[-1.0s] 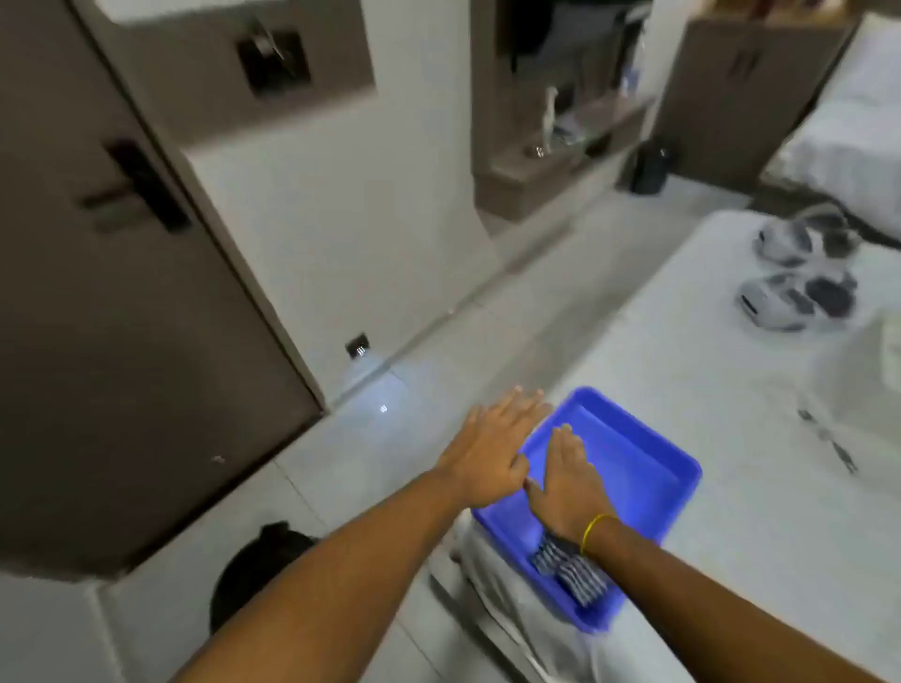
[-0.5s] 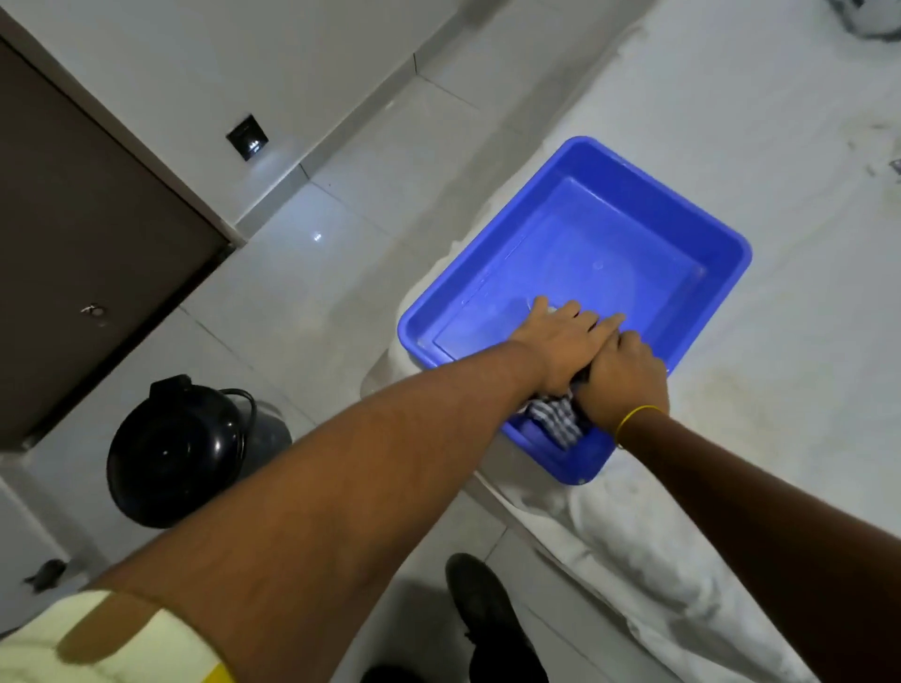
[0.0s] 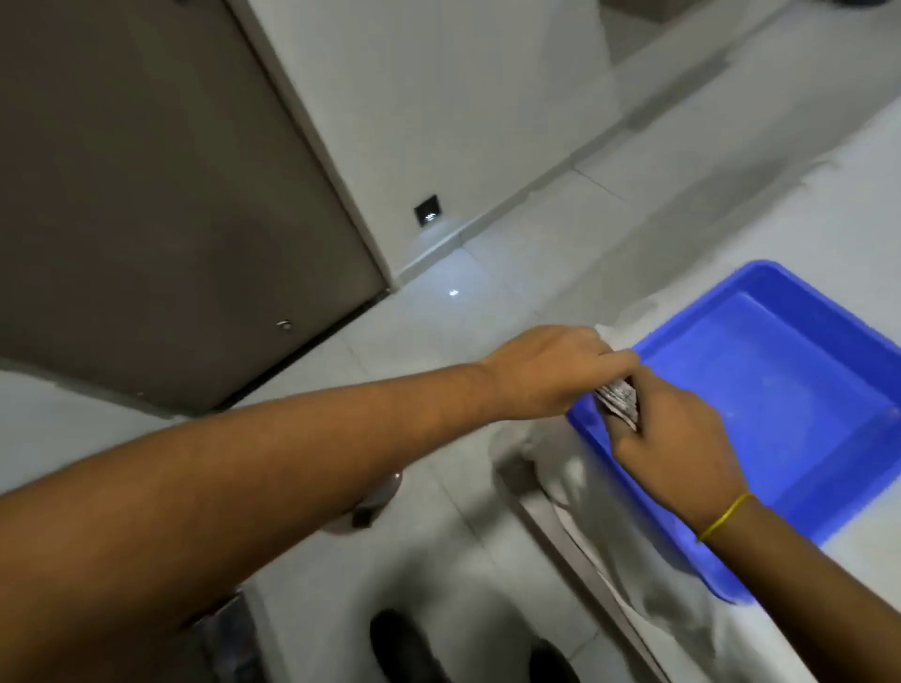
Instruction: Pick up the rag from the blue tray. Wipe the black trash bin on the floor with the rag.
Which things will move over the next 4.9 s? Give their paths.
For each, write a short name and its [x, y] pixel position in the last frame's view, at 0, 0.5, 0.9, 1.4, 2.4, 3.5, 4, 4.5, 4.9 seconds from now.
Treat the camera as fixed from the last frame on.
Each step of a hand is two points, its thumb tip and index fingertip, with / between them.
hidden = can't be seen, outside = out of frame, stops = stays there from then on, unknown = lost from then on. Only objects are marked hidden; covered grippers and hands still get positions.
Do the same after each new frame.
blue and white checked rag: [618, 401] [378, 495] [419, 530] [414, 477] [374, 473] [379, 448] [357, 453] [354, 458] [332, 435]
black pedal trash bin: [366, 503] [366, 503] [340, 523] [352, 555] [356, 527] [350, 512] [325, 500] [323, 494] [308, 482]
left hand: [573, 370]/[606, 367] [385, 460]/[403, 437] [357, 514]/[359, 498] [380, 503]/[372, 485] [351, 468]/[342, 465] [350, 463]/[347, 444] [314, 459]/[312, 444] [337, 485]/[337, 468] [297, 441]/[294, 434]
right hand: [612, 410]/[615, 399] [390, 473]/[383, 459] [424, 512]/[421, 510] [410, 480]/[406, 480] [364, 499]/[363, 471] [367, 458]/[369, 439] [348, 473]/[349, 450] [346, 482]/[345, 457] [322, 450]/[321, 432]

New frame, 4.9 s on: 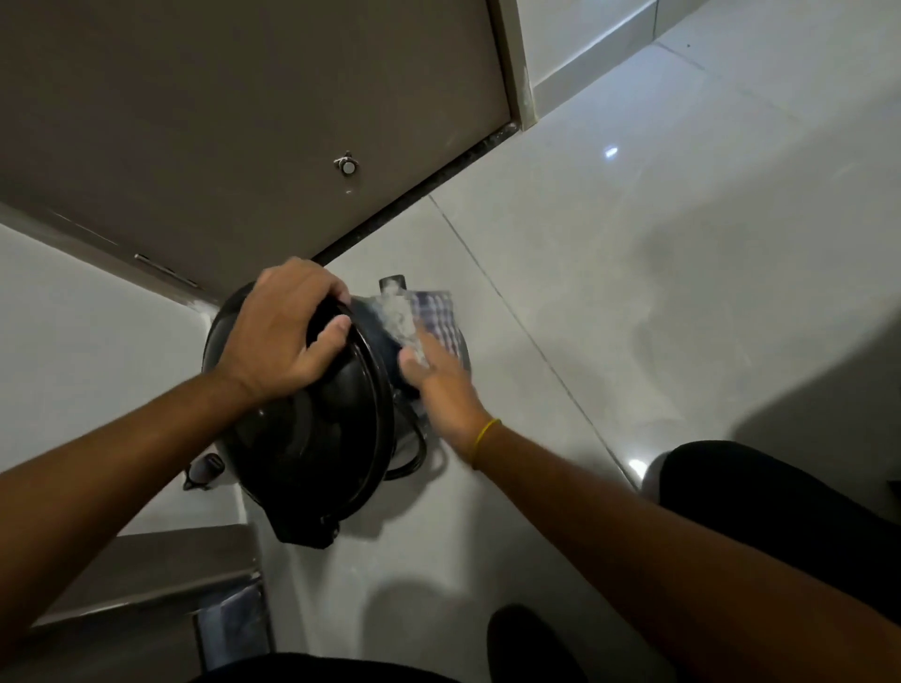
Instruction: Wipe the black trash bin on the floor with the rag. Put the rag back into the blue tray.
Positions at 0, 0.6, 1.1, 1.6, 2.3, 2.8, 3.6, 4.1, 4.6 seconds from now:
blue and white checked rag: [422, 324] [351, 318] [392, 306] [423, 336] [403, 348] [462, 462] [645, 257] [594, 47] hidden
black pedal trash bin: [331, 408] [319, 427] [316, 420] [305, 411] [287, 408] [309, 403] [446, 318] [452, 313] [452, 313]
left hand: [344, 315]/[341, 304] [269, 332]/[275, 327] [281, 323]/[288, 319] [227, 306]/[241, 303] [174, 302]/[194, 312] [242, 290]/[252, 294] [556, 392]/[544, 366] [546, 75]/[537, 28] unknown
right hand: [400, 353]/[400, 318] [341, 355]/[329, 311] [371, 324]/[365, 292] [407, 357]/[407, 335] [389, 363]/[383, 350] [460, 427]/[463, 449] [621, 217]/[602, 234] outside/[558, 16] unknown

